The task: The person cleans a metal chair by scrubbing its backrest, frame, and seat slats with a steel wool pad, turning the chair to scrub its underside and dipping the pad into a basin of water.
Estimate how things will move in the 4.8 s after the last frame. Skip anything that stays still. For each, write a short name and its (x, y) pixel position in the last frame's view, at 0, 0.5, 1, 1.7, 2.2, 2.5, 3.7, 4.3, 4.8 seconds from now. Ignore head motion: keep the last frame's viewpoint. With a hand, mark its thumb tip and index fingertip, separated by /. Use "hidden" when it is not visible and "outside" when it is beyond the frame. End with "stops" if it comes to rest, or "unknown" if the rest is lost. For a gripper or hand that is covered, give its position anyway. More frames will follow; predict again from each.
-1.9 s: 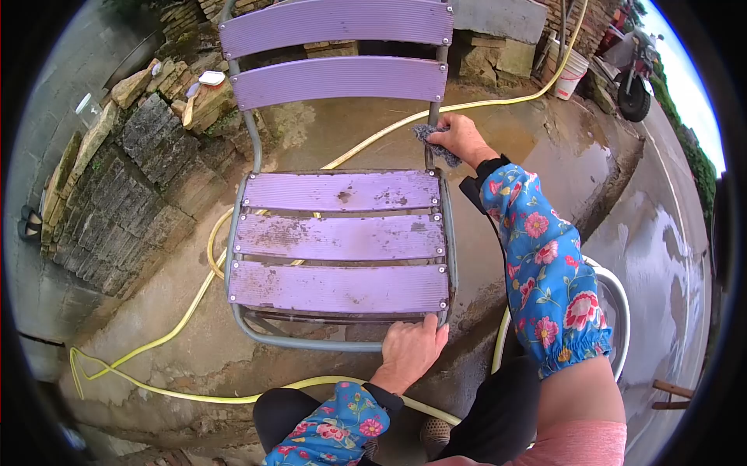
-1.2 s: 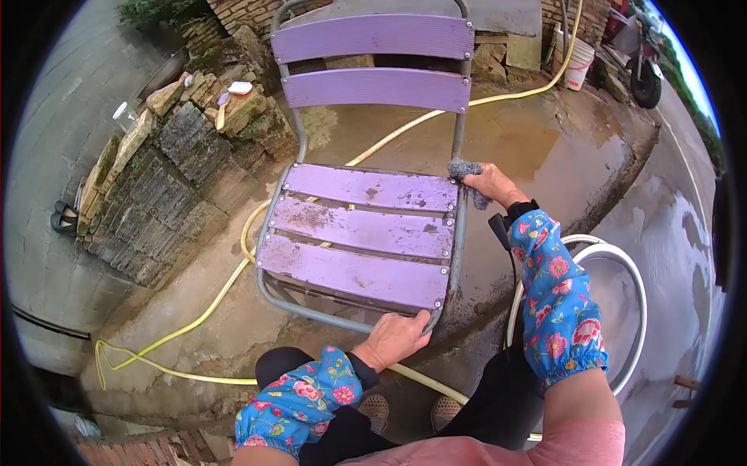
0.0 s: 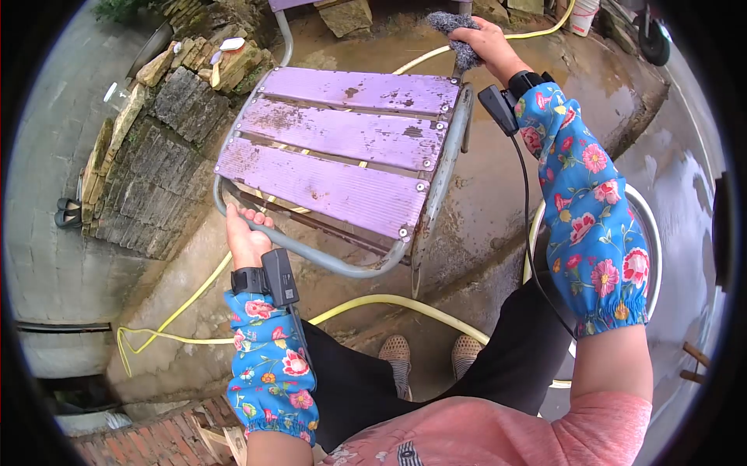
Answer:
purple slatted metal chair: (354, 99) (408, 103) (425, 115) (417, 114) stops
steel wool pad: (455, 33) (516, 89) (535, 92) (522, 98) (521, 94) (521, 93) (499, 130) (580, 206) (554, 172)
left hand: (228, 202)/(241, 211) (267, 162)/(277, 170) (446, 212)/(424, 158) (451, 239)/(444, 194) (448, 236)/(444, 192) stops
right hand: (450, 30)/(450, 28) (514, 90)/(515, 84) (533, 89)/(542, 86) (521, 105)/(531, 103) (521, 96)/(537, 94) (517, 98)/(538, 88) (502, 133)/(514, 117) (590, 208)/(593, 195) (559, 166)/(553, 157)

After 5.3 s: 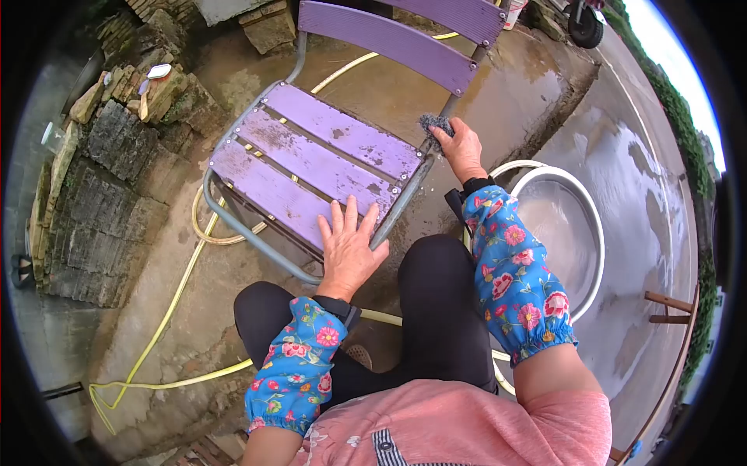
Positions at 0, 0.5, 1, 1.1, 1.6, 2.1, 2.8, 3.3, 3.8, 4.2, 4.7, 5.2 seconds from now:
steel wool pad: (435, 127) (429, 139) (439, 136) (447, 166) (444, 143) (472, 116) (482, 69) (481, 77) (472, 67) (477, 70) (475, 73) (521, 253)
right hand: (429, 130)/(445, 130) (423, 135)/(433, 140) (441, 141)/(450, 139) (447, 165)/(450, 160) (450, 125)/(449, 119) (476, 102)/(475, 96) (471, 60)/(493, 60) (481, 65)/(485, 57) (468, 53)/(480, 60) (470, 57)/(469, 59) (476, 59)/(472, 57) (521, 247)/(523, 246)

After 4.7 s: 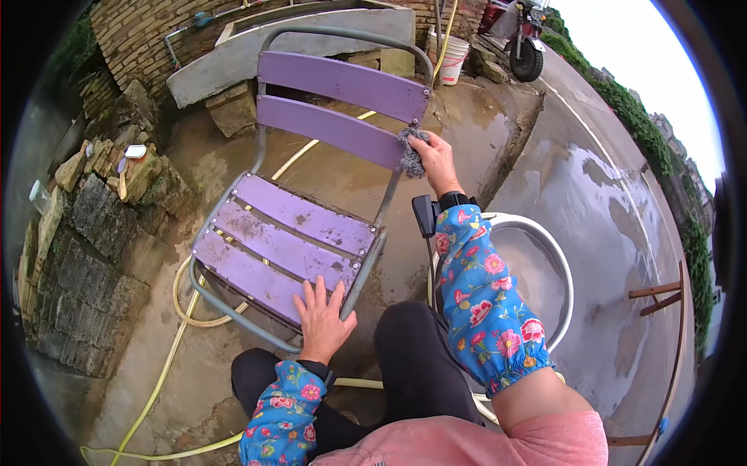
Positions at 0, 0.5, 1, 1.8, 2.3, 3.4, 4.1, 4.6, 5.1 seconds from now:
steel wool pad: (412, 151) (487, 299) (416, 158) (413, 154) (418, 148) (417, 158) (409, 46) (422, 125) (413, 152)
right hand: (411, 140)/(408, 137) (485, 293)/(488, 292) (411, 145)/(419, 149) (411, 139)/(413, 142) (419, 133)/(417, 130) (418, 147)/(434, 136) (408, 52)/(421, 35) (418, 116)/(428, 116) (411, 141)/(424, 140)

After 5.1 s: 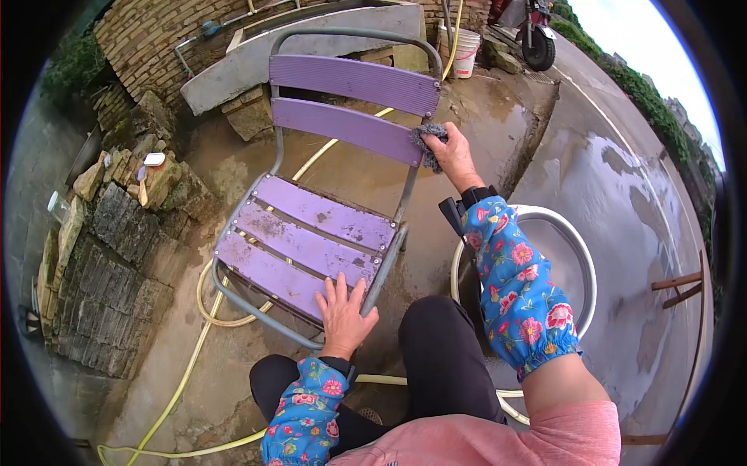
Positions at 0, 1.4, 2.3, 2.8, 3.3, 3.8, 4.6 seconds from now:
steel wool pad: (428, 143) (377, 179) (401, 231) (388, 265) (521, 277) (374, 262) (408, 218)
right hand: (425, 133)/(439, 131) (382, 172)/(376, 167) (401, 234)/(408, 223) (393, 262)/(397, 249) (520, 276)/(524, 276) (381, 258)/(374, 249) (410, 217)/(411, 206)

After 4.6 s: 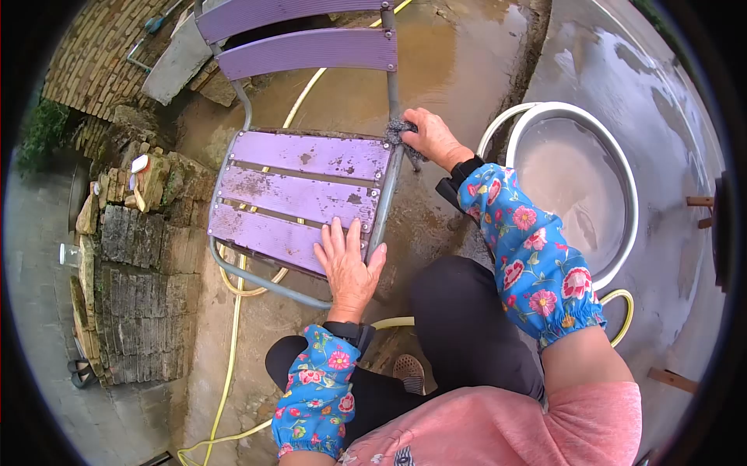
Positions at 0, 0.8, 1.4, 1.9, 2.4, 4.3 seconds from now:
purple slatted metal chair: (308, 155) (308, 155) (327, 155) (314, 154) (315, 146) hidden
steel wool pad: (400, 135) (401, 134) (410, 156) (573, 210) (401, 138) hidden
left hand: (382, 248)/(353, 222) (382, 249)/(355, 222) outside outside outside unknown
right hand: (402, 133)/(401, 120) (400, 137)/(403, 132) (410, 156)/(413, 144) (572, 209)/(575, 207) (403, 136)/(400, 123) unknown

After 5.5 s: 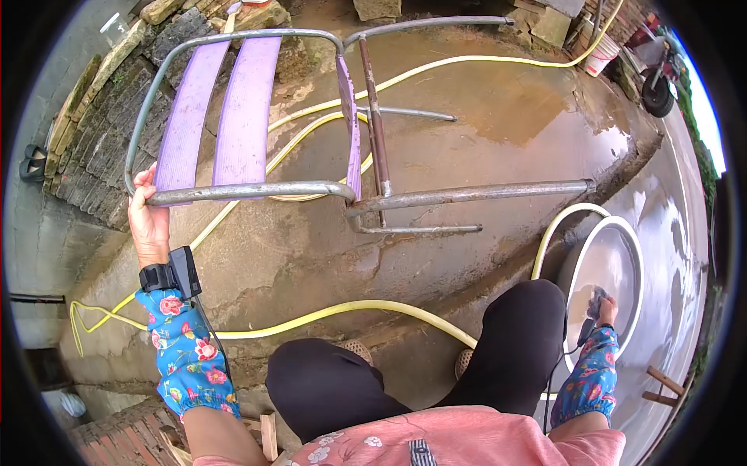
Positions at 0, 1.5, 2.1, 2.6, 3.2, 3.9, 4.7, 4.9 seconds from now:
purple slatted metal chair: (348, 126) (234, 177) (227, 178) (219, 173) (211, 159) (224, 160) (211, 173) (209, 171)
steel wool pad: (596, 303) (218, 164) (207, 132) (213, 129) (221, 101) (222, 100) (244, 172) (242, 114)
left hand: (148, 188)/(146, 172) (174, 253)/(164, 240) (186, 272)/(174, 260) (186, 267)/(173, 253) (158, 243)/(161, 231) (171, 251)/(161, 234) stops
right hand: (600, 295)/(599, 291) (227, 157)/(218, 153) (212, 136)/(209, 129) (216, 128)/(213, 123) (222, 97)/(223, 86) (228, 96)/(219, 94) (249, 147)/(235, 156) (246, 105)/(237, 113)

